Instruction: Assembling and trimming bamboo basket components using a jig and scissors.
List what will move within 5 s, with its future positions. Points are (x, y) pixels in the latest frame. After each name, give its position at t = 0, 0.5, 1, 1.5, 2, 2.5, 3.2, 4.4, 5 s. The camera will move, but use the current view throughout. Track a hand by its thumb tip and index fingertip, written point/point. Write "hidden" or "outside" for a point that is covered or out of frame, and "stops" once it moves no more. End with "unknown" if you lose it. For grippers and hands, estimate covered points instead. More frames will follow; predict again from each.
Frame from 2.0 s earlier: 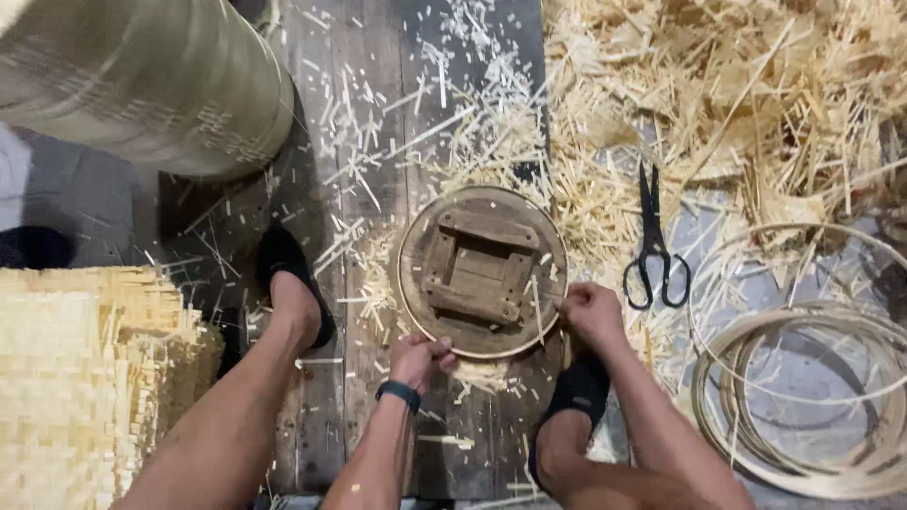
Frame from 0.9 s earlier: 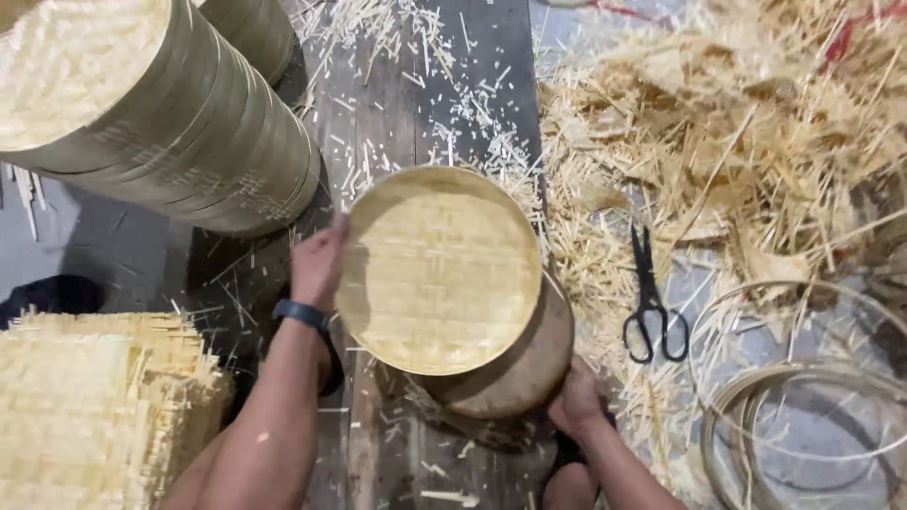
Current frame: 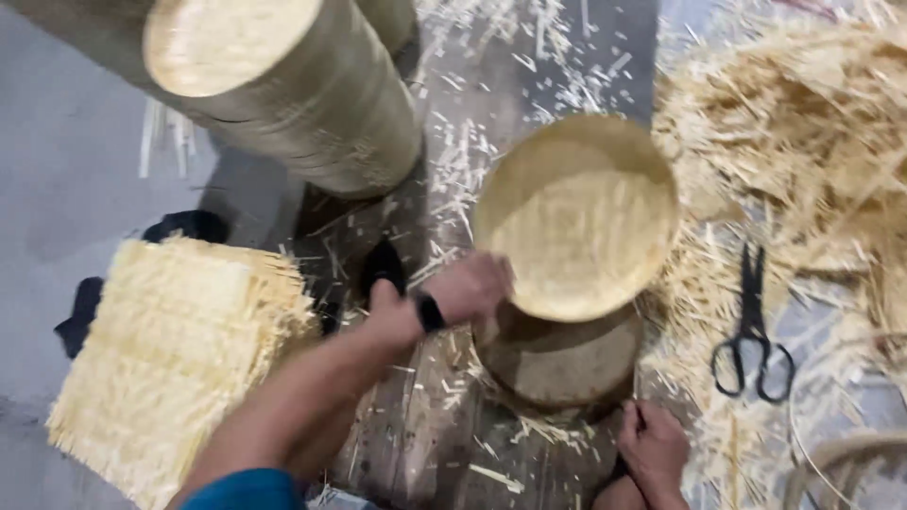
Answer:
round woven bamboo basket: (575, 217) (181, 7) (181, 4) (176, 62) (176, 62) (176, 62) hidden hidden hidden
woven bamboo mat: (163, 368) (163, 368) (163, 368) (146, 365) (99, 360) (531, 303) (558, 308) (563, 311) (570, 307)
thin bamboo hoop: (872, 411) (872, 411) (872, 411) (872, 411) (872, 411) (872, 411) (872, 411) (872, 411) outside
left hand: (489, 294)/(493, 283) (227, 72)/(241, 52) (242, 87)/(227, 43) (249, 376)/(204, 380) (174, 329)/(166, 344) (524, 405)/(520, 391) (489, 302)/(477, 301) (479, 315)/(464, 316) (527, 267)/(494, 227)
right hand: (628, 406)/(636, 420) (628, 413)/(633, 414) (627, 410)/(632, 414) (620, 381)/(615, 392) (624, 380)/(613, 386) (691, 341)/(647, 333) (630, 329)/(669, 319) (671, 350)/(692, 328) outside

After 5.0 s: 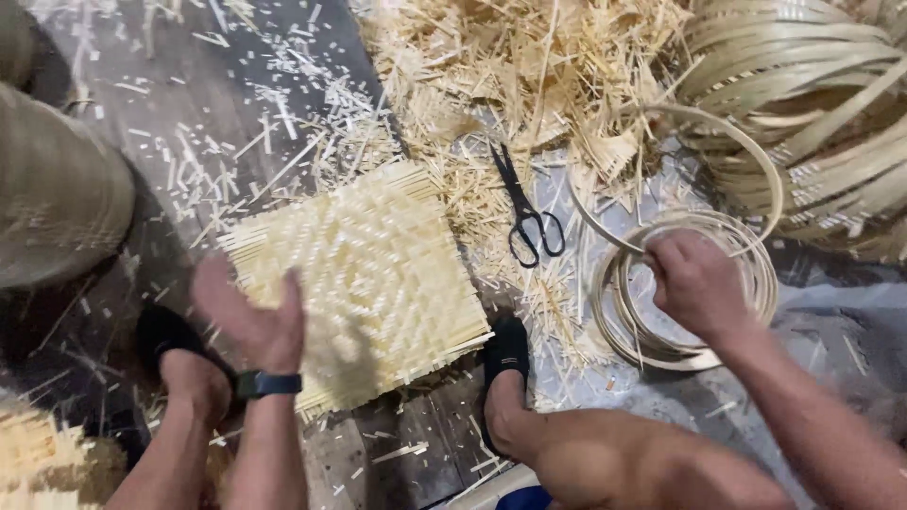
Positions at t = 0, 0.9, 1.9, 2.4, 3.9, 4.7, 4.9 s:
woven bamboo mat: (357, 283) (357, 283) (357, 283) (357, 283) (356, 273) (325, 284) (325, 284)
thin bamboo hoop: (675, 184) (329, 249) (362, 282) (367, 290) (354, 272) (325, 286) (325, 286)
left hand: (289, 271)/(221, 250) (179, 243)/(203, 271) (292, 313)/(284, 305) (296, 321)/(289, 313) (331, 200)/(331, 218) (194, 280)/(211, 297) (234, 284)/(255, 295)
right hand: (648, 258)/(652, 249) (463, 126)/(489, 172) (439, 239)/(445, 229) (446, 245)/(451, 238) (383, 177)/(396, 183) (473, 134)/(509, 150) (435, 235)/(448, 235)

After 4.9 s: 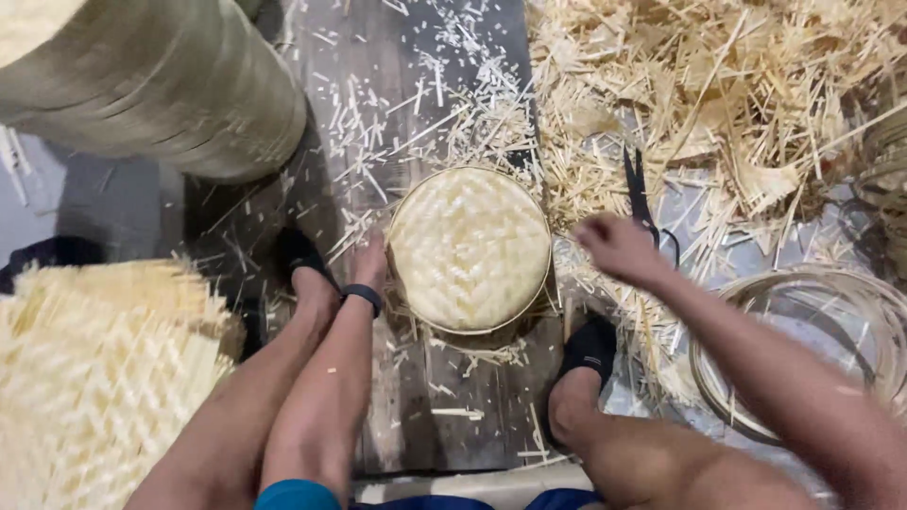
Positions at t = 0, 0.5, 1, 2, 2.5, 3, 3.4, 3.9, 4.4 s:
round wooden jig: hidden (488, 244) (490, 259) (478, 253) (484, 258) (486, 262) (481, 260) stops
woven bamboo mat: (469, 249) (493, 239) (493, 253) (483, 247) (489, 252) (492, 255) (488, 254) (482, 258) (485, 262)
thin bamboo hoop: (469, 251) (493, 241) (495, 252) (484, 246) (489, 251) (492, 254) (488, 253) (482, 256) (485, 261)
black scissors: (641, 213) (641, 213) (634, 236) (628, 306) (614, 272) (572, 230) (567, 233) (574, 230) (558, 226)
left hand: (379, 228)/(390, 243) (342, 205)/(390, 207) (531, 237)/(469, 213) (523, 273)/(509, 225) (523, 283)/(520, 230) (525, 288)/(524, 233) (502, 305)/(526, 252) (529, 283)/(483, 245) (505, 315)/(497, 259)
right hand: (574, 231)/(583, 236) (597, 214)/(576, 221) (630, 267)/(659, 248) (634, 320)/(647, 318) (610, 288)/(631, 299) (581, 258)/(615, 259) (591, 254)/(616, 254) (608, 256)/(632, 252) (574, 254)/(609, 249)

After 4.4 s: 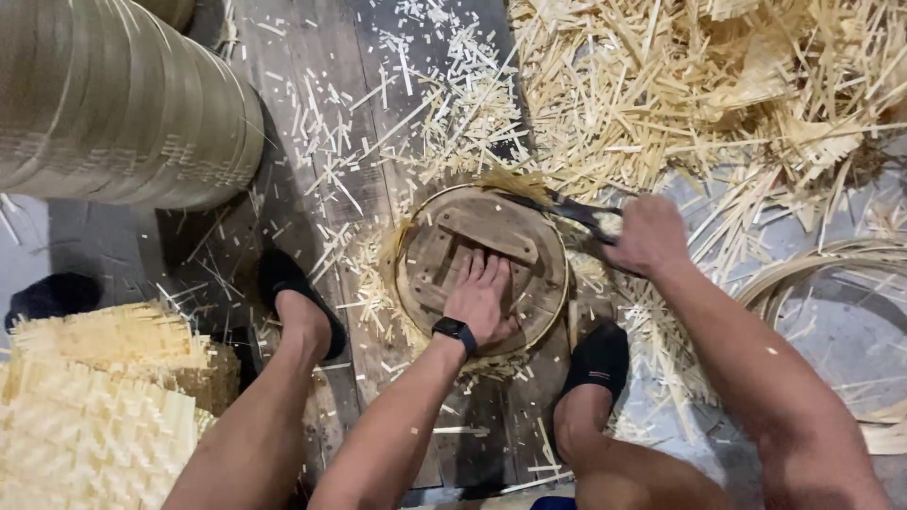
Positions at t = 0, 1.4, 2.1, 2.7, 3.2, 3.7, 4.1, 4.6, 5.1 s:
black scissors: (571, 211) (575, 215) (545, 203) (578, 211) (588, 214) (594, 218) (552, 214) (684, 200) (684, 200)
left hand: (513, 321)/(500, 259) (526, 314)/(513, 237) (491, 327)/(520, 267) (532, 316)/(491, 253) (496, 341)/(494, 273) (472, 333)/(496, 295) (463, 332)/(491, 304) (502, 197)/(499, 189) (517, 203)/(503, 197)
right hand: (591, 243)/(635, 233) (609, 231)/(648, 239) (583, 233)/(611, 221) (607, 235)/(631, 237) (619, 248)/(634, 238) (626, 247)/(641, 230) (598, 237)/(610, 229) (648, 257)/(649, 250) (559, 271)/(567, 277)

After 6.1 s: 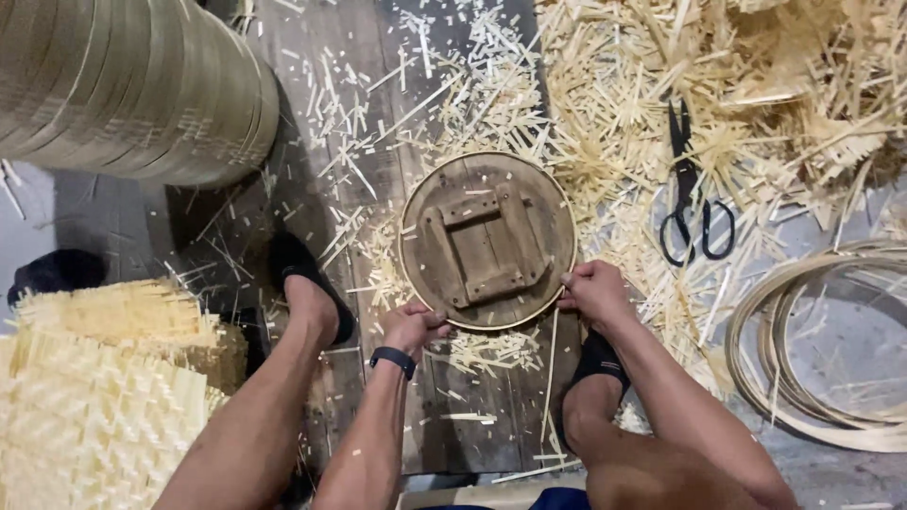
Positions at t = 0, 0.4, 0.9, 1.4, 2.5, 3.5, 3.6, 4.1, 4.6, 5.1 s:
round wooden jig: (486, 241) (469, 215) (583, 286) (537, 280) (465, 228) stops
woven bamboo mat: hidden hidden (410, 164) (453, 218) outside outside outside outside hidden hidden
thin bamboo hoop: (486, 241) (470, 215) (410, 164) (453, 216) outside outside outside outside hidden hidden
woven bamboo mat: (92, 422) (92, 422) (92, 422) (92, 422) (92, 422) outside outside (479, 239) (483, 227) (542, 236)
left hand: (437, 313)/(429, 310) (421, 273)/(397, 267) (311, 173)/(324, 188) (367, 152)/(365, 181) outside (154, 336)/(67, 267) (156, 337)/(91, 269) (497, 334)/(521, 293) (397, 246)/(389, 249) (505, 320)/(503, 316)
right hand: (564, 272)/(568, 275) (519, 229)/(523, 208) (661, 267)/(617, 240) (576, 284)/(546, 285) (571, 318)/(577, 326) (565, 309)/(573, 315) (565, 309)/(573, 313) (608, 232)/(579, 227) (562, 232)/(603, 199) (490, 279)/(492, 232)

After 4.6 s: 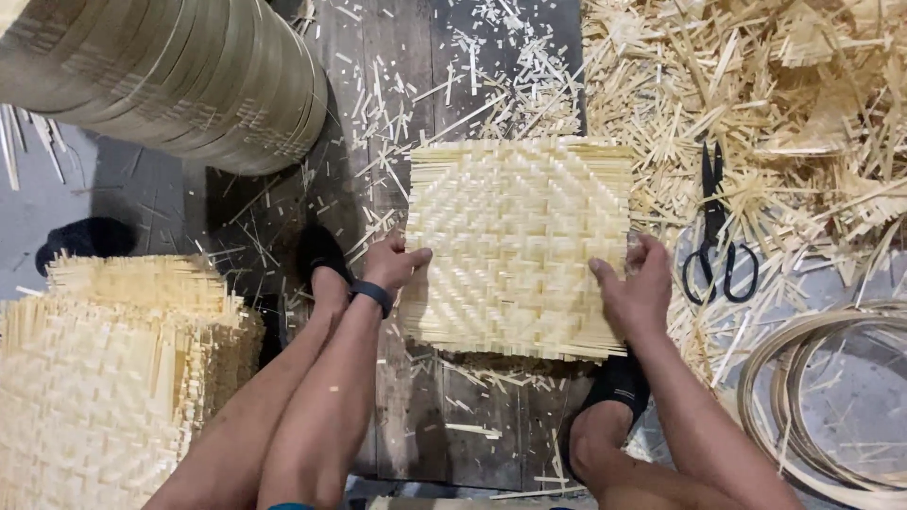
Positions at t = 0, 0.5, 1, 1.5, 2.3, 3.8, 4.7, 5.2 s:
woven bamboo mat: (516, 248) (577, 265) (516, 247) (501, 249) (519, 252) stops
thin bamboo hoop: hidden hidden hidden outside (750, 166) (516, 234) (488, 185) (524, 266)
left hand: (429, 254)/(419, 256) (537, 340)/(536, 335) (433, 262)/(415, 262) (428, 261)/(416, 257) (440, 184)/(398, 158) (389, 171)/(398, 200) (367, 189)/(385, 218) (423, 166)/(437, 201)
right hand: (596, 264)/(639, 239) (521, 299)/(529, 255) (517, 294)/(522, 249) (764, 406)/(822, 409) (854, 346)/(828, 319) (672, 166)/(666, 122) (648, 207)/(648, 161) (664, 203)/(648, 172)

